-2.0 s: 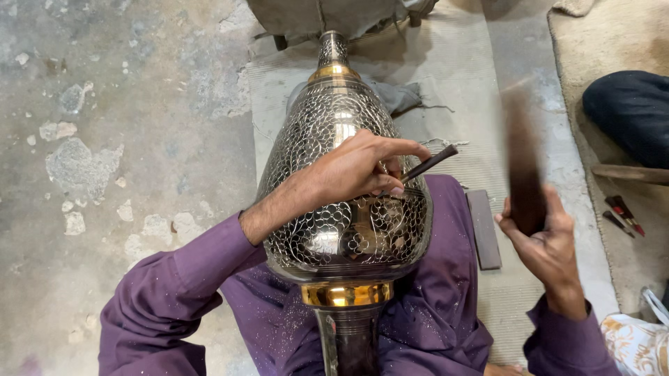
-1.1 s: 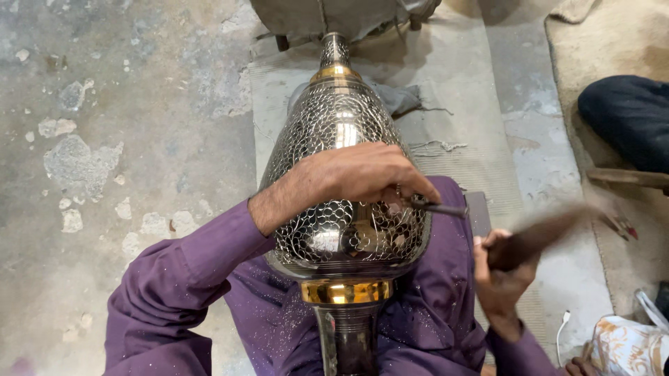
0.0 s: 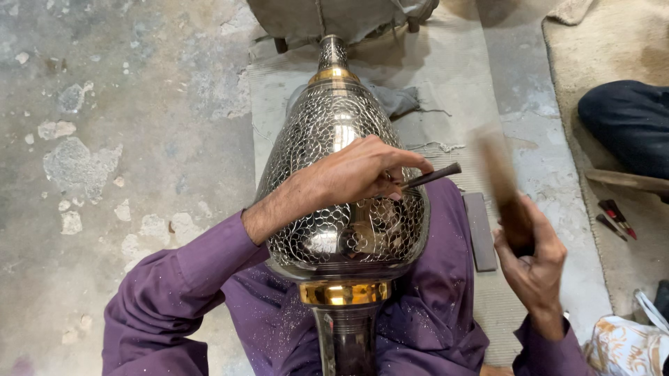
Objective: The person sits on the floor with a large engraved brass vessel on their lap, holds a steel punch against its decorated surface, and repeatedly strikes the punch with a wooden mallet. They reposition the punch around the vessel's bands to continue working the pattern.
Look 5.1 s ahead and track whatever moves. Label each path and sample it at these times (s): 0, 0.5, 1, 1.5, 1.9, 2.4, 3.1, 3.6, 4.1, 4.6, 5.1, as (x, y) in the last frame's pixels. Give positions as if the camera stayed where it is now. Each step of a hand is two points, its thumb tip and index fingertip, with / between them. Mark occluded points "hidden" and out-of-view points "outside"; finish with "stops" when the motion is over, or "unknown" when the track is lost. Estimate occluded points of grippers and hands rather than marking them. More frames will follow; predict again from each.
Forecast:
dark steel punch: (431, 176) (434, 187) (432, 195) (420, 166) (398, 150) (371, 148) (401, 152) (409, 160) (420, 169) (429, 199) (430, 195)
flat wooden mallet: (504, 193) (545, 193) (541, 200) (483, 171) (507, 95) (449, 78) (462, 152) (518, 137) (471, 167) (492, 206) (532, 203)
left hand: (404, 197)/(430, 170) (398, 194)/(431, 178) (396, 198)/(433, 180) (394, 185)/(414, 161) (381, 179)/(392, 146) (372, 177)/(368, 142) (387, 183)/(399, 145) (390, 188)/(407, 148) (392, 190)/(416, 162) (397, 202)/(434, 184) (387, 198)/(419, 184)
right hand: (497, 233)/(515, 202) (491, 234)/(511, 208) (488, 235)/(515, 212) (492, 214)/(511, 175) (506, 169)/(511, 113) (497, 141)/(473, 81) (492, 203)/(486, 149) (495, 209)/(506, 168) (485, 215)/(498, 186) (475, 231)/(492, 221) (476, 228)/(490, 220)

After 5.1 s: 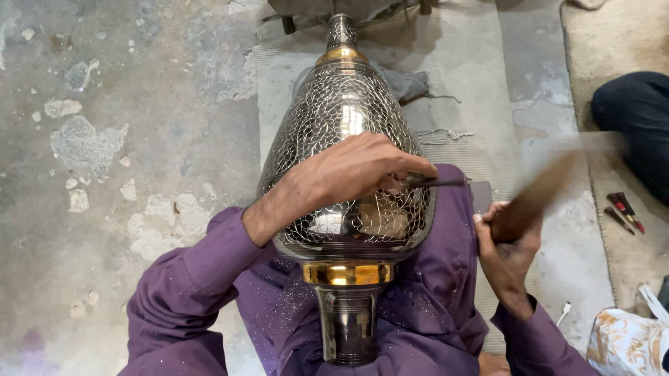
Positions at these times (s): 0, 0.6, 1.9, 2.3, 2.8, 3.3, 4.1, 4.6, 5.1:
dark steel punch: (435, 182) (400, 138) (407, 142) (408, 142) (419, 152) (434, 173) (402, 143) (371, 144) (367, 147)
flat wooden mallet: (538, 193) (463, 123) (436, 145) (464, 126) (473, 133) (510, 162) (514, 91) (418, 69) (431, 90)
left hand: (391, 183)/(424, 170) (386, 167)/(396, 131) (389, 176)/(403, 135) (389, 176)/(402, 136) (395, 177)/(412, 146) (391, 189)/(423, 161) (383, 171)/(397, 137) (372, 172)/(368, 141) (373, 173)/(364, 142)
right hand: (480, 217)/(495, 209) (506, 159)/(512, 110) (491, 179)/(467, 135) (502, 167)/(512, 115) (498, 183)/(511, 144) (489, 204)/(509, 187) (498, 158)/(510, 112) (465, 116)/(451, 69) (469, 120)/(455, 72)

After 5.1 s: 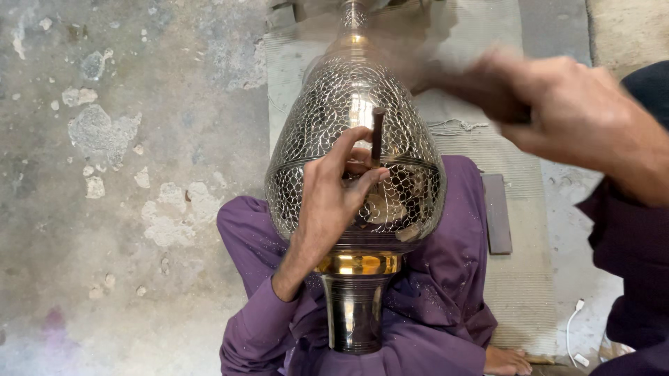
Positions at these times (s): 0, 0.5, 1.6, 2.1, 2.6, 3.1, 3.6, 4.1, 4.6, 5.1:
dark steel punch: (376, 137) (406, 135) (428, 149) (443, 175) (411, 141) (372, 149) (378, 149) (399, 140) (402, 140) (410, 143)
flat wooden mallet: (444, 78) (439, 120) (563, 102) (541, 171) (475, 119) (431, 94) (437, 115) (438, 118) (450, 101) (471, 80)
left hand: (382, 164)/(374, 132) (395, 172)/(403, 126) (402, 179)/(422, 141) (404, 188)/(439, 165) (395, 174)/(404, 134) (375, 175)/(368, 142) (382, 175)/(376, 145) (391, 175)/(395, 133) (393, 178)/(395, 137) (396, 176)/(404, 135)
right hand: (483, 110)/(469, 60) (503, 148)/(475, 107) (502, 173)/(520, 137) (494, 202)/(517, 187) (513, 154)/(521, 118) (488, 112)/(467, 68) (522, 132)/(501, 91) (503, 147)/(477, 105) (516, 138)/(501, 87) (514, 146)/(519, 90)

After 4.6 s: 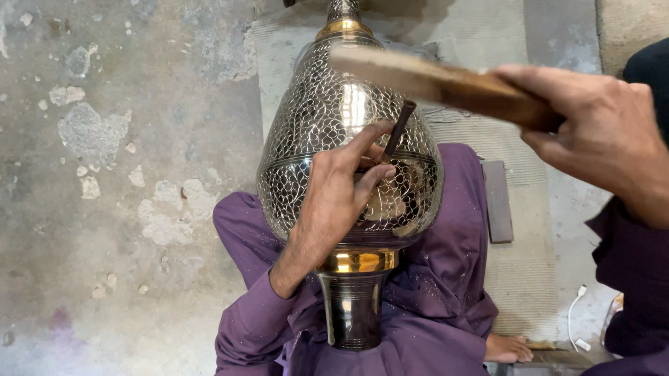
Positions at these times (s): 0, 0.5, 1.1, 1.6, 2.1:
dark steel punch: (397, 131) (406, 135) (415, 142) (436, 164) (432, 161)
flat wooden mallet: (447, 88) (469, 65) (544, 81) (593, 119) (492, 146)
left hand: (389, 171)/(390, 128) (392, 168)/(400, 126) (398, 175)/(411, 133) (405, 186)/(436, 153) (385, 182)/(424, 147)
right hand: (517, 125)/(500, 71) (514, 133)/(520, 75) (513, 150)/(521, 101) (506, 190)/(528, 161) (509, 196)/(515, 165)

